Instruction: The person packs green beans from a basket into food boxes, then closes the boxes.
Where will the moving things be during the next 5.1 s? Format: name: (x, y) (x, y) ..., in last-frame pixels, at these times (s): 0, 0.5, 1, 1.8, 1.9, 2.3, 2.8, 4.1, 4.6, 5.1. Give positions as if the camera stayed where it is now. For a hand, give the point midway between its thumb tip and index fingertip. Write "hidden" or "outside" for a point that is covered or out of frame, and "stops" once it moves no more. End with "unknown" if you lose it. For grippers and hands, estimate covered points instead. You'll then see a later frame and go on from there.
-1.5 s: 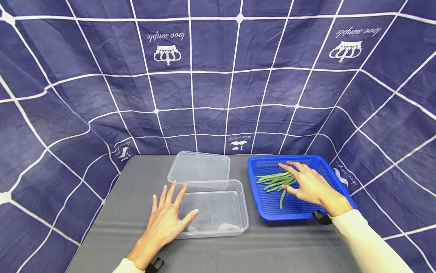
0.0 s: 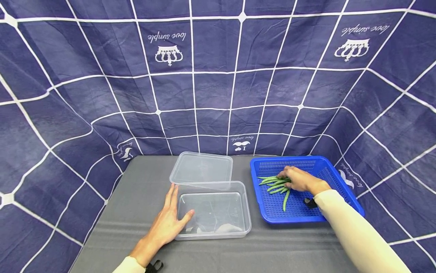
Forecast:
green bean: hidden (279, 180) (279, 178) (273, 169) (270, 170) (257, 174) (242, 179) (218, 193) stops
right hand: (280, 184) (283, 186) (278, 179) (268, 169) (266, 170) (253, 174) (235, 180) (210, 184) (229, 174) (263, 168)

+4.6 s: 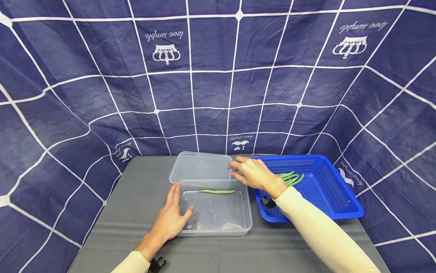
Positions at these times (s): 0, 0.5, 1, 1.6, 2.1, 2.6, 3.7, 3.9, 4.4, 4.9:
green bean: hidden (273, 179) (273, 179) (273, 180) (273, 180) (275, 174) (248, 175) (242, 178) (227, 183) (216, 187)
right hand: (228, 174) (262, 167) (271, 177) (272, 182) (274, 182) (273, 176) (245, 178) (239, 180) (223, 186) (212, 190)

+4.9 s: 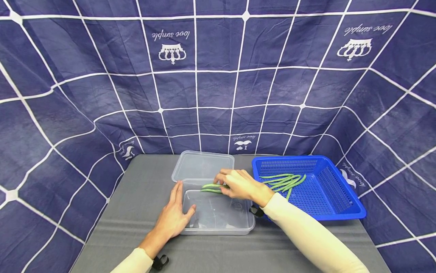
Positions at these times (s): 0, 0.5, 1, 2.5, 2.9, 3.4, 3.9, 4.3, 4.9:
green bean: (219, 186) (217, 188) (219, 195) stops
right hand: (215, 189) (212, 191) (215, 189) (267, 173) (276, 178) (287, 187) (293, 186) (293, 183) (293, 180)

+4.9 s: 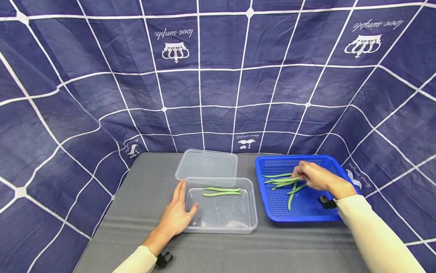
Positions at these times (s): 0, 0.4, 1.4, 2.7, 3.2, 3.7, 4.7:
green bean: (284, 180) (279, 176) (237, 185) (220, 190) (222, 199) stops
right hand: (298, 180) (286, 179) (244, 189) (226, 195) (226, 197) (228, 196) (251, 184)

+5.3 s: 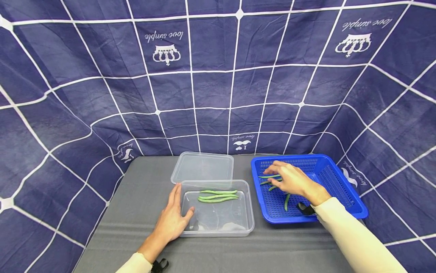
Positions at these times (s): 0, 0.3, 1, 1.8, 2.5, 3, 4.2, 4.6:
green bean: (275, 176) (275, 176) (275, 176) (277, 180) (279, 177) (276, 178) (256, 181) (246, 185)
right hand: (266, 180) (274, 179) (279, 183) (282, 183) (284, 180) (280, 181) (261, 184) (250, 188)

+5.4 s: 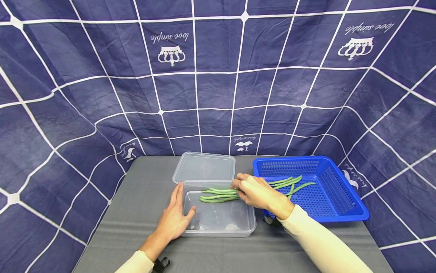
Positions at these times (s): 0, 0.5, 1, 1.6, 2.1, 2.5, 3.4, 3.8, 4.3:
green bean: (230, 191) (222, 195) (221, 197) (222, 213) stops
right hand: (234, 193) (225, 199) (222, 201) (223, 200) (233, 194) (247, 185) (275, 177) (285, 184) (296, 191)

